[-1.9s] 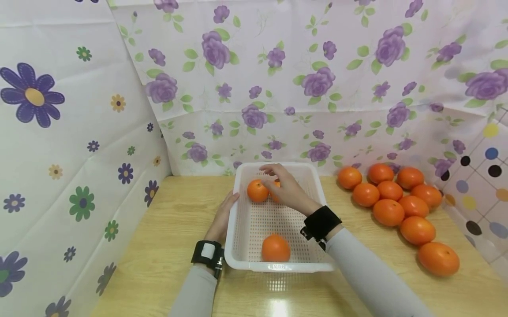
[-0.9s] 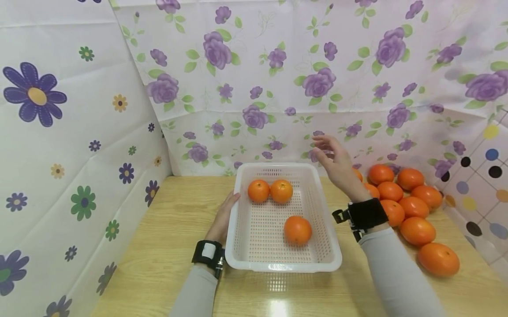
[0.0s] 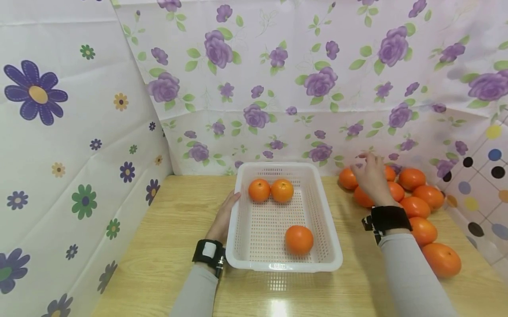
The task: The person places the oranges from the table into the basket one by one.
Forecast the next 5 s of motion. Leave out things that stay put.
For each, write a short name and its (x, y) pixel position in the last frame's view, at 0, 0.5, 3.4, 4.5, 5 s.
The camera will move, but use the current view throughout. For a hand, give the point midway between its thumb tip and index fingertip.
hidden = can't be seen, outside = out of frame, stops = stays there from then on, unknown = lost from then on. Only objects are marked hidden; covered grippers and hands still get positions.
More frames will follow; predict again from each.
orange: (364, 197) (365, 196) (326, 164) (280, 177) (268, 185)
right hand: (350, 160) (354, 177) (315, 160) (271, 174) (259, 185)

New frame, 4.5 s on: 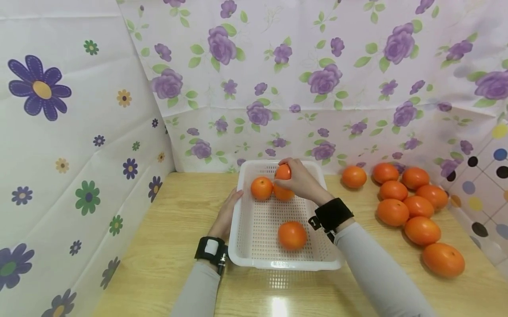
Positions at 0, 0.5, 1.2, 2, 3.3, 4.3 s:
orange: (285, 174) (273, 182) (261, 196) (254, 204) (281, 209) (281, 209)
right hand: (274, 172) (262, 183) (254, 200) (250, 208) (264, 177) (312, 152)

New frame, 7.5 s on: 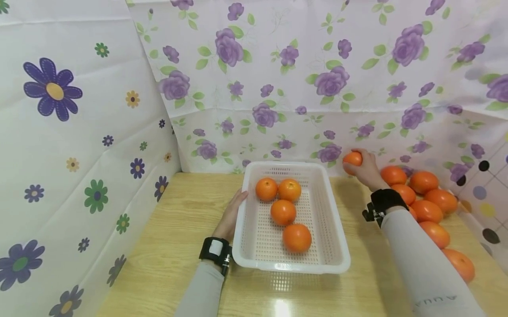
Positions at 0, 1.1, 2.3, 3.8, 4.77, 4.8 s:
orange: (353, 161) (335, 146) (301, 157) (301, 199) (302, 207) (302, 207)
right hand: (342, 154) (324, 141) (290, 155) (287, 200) (288, 210) (288, 210)

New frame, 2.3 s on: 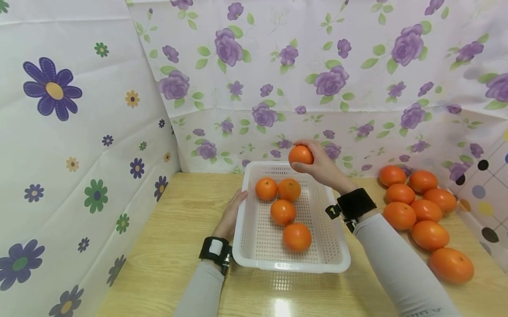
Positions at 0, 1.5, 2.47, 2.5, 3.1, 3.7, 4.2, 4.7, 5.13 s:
orange: (301, 157) (301, 199) (302, 207) (302, 207) (305, 214) stops
right hand: (290, 155) (287, 199) (288, 210) (287, 210) (288, 198) (292, 187) (312, 171) (332, 160) (343, 162)

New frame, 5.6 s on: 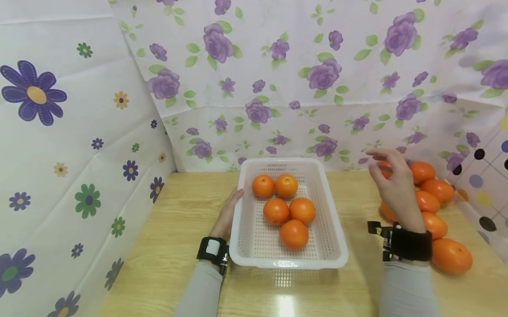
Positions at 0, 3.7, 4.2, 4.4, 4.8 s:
orange: (451, 256) (450, 213) (425, 191) (418, 189) (399, 184)
right hand: (364, 158) (411, 184) (405, 173) (399, 174) (384, 171)

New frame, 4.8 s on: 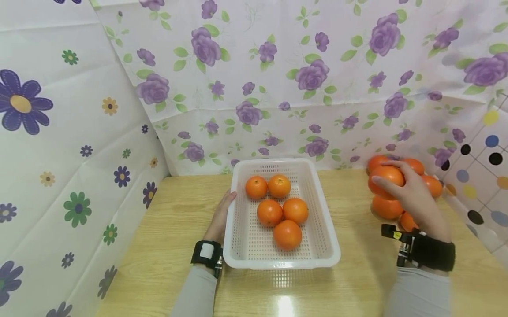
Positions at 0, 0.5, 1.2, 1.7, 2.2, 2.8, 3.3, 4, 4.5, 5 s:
orange: (387, 181) (374, 179) (350, 175) (307, 179) (270, 196) (256, 216) (253, 234) (257, 238) stops
right hand: (373, 169) (359, 167) (334, 164) (291, 175) (255, 195) (242, 216) (238, 235) (247, 241) (249, 242) (245, 237)

